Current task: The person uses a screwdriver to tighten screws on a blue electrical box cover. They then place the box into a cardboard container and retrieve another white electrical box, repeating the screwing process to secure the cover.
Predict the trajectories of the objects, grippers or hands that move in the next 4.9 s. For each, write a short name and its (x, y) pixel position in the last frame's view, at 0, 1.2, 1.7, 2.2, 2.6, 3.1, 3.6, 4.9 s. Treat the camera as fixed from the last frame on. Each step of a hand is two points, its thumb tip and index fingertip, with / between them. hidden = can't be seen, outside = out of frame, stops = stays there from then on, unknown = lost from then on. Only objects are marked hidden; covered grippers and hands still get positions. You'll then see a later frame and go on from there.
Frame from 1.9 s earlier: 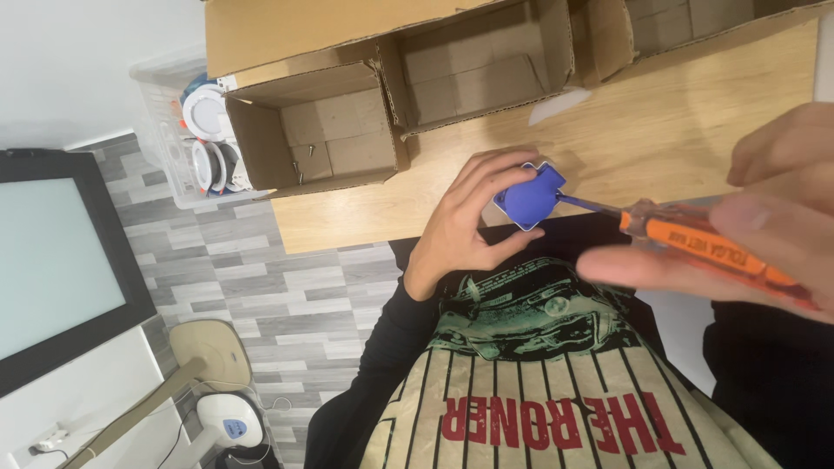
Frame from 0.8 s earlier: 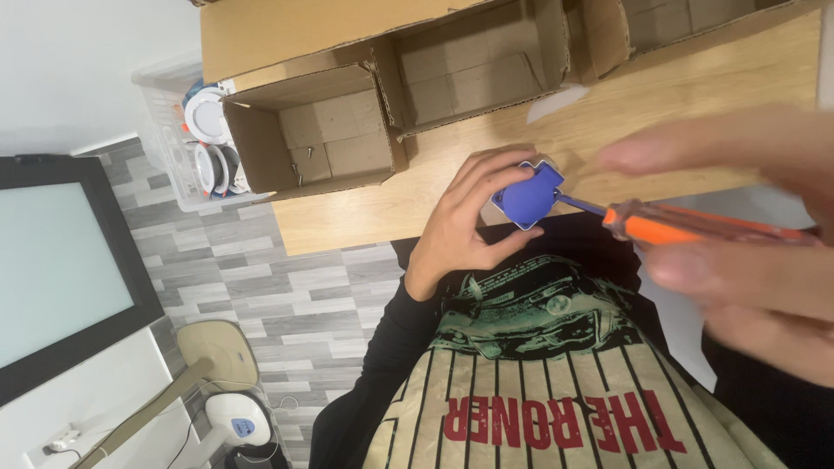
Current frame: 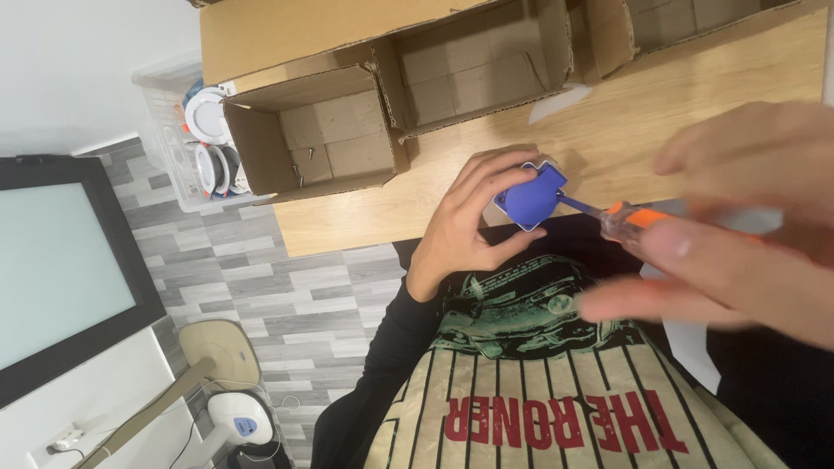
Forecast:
orange-handled screwdriver: (639, 228) (652, 258) (546, 202) (438, 146) (377, 141) (569, 170) (687, 188) (723, 214)
white electrical box with blue cover: (529, 198) (535, 200) (531, 192) (516, 192) (512, 184) (508, 175) stops
small metal screw: (310, 152) (310, 152) (310, 152) (310, 152) (310, 159) (405, 188) (484, 211) (519, 242)
left hand: (548, 231)/(536, 174) (558, 239)/(538, 175) (553, 228)/(523, 173) (540, 215)/(508, 159) (520, 212)/(493, 171) (487, 236)/(468, 199) (462, 233)/(439, 196) (501, 270)/(497, 244)
right hand: (625, 271)/(654, 226) (713, 301)/(634, 263) unknown

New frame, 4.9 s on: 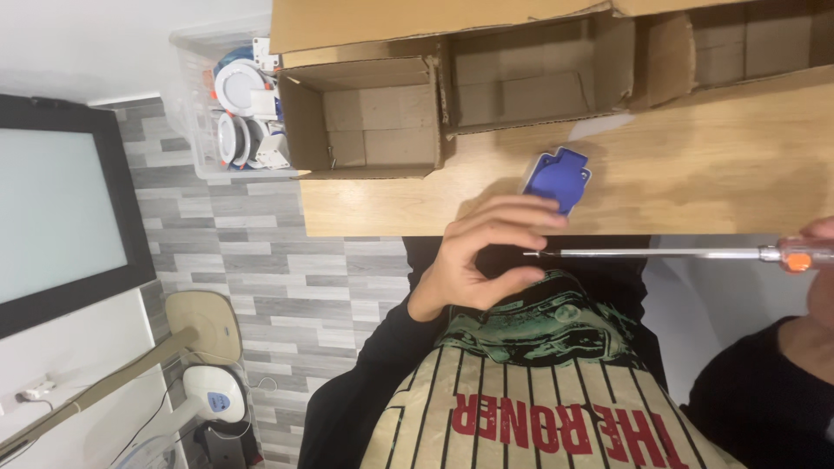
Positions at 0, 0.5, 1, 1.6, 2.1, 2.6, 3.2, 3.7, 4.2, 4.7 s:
orange-handled screwdriver: (736, 254) (739, 249) (743, 240) (715, 243) (720, 239) (725, 228) (732, 246) (710, 248) (713, 262) (703, 251)
white electrical box with blue cover: (556, 182) (557, 191) (555, 209) (558, 206) stops
small metal screw: (530, 254) (550, 240) (585, 216) (589, 212) (589, 211) (589, 210) (593, 210) (592, 210) (591, 211) hidden
left hand: (545, 271)/(547, 244) (539, 231)/(586, 187) (569, 235)/(572, 177) (576, 238)/(573, 175) (579, 237)/(580, 172) stops

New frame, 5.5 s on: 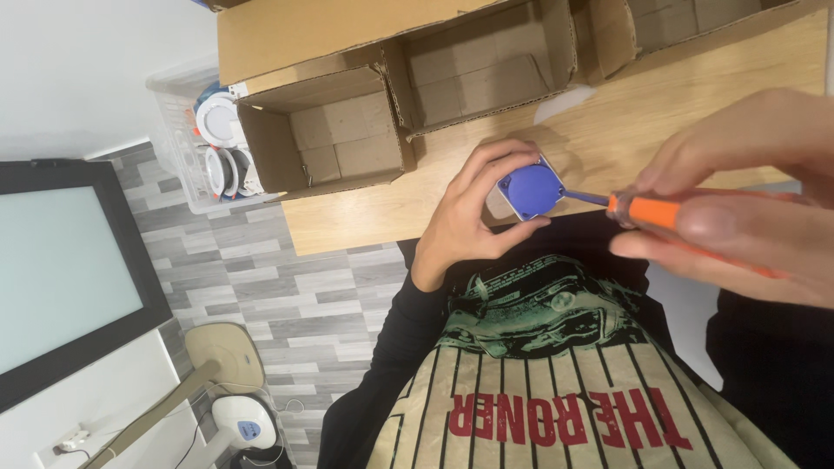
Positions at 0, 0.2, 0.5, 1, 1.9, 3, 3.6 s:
orange-handled screwdriver: (654, 215) (657, 219) (663, 220) (649, 234) (650, 229) (641, 219) (646, 221)
right hand: (652, 246)/(646, 224) (601, 240)/(706, 233) (667, 260)/(686, 213) (652, 233)/(643, 232) (676, 241)/(610, 198) (640, 258)/(618, 210) (690, 230)/(604, 199)

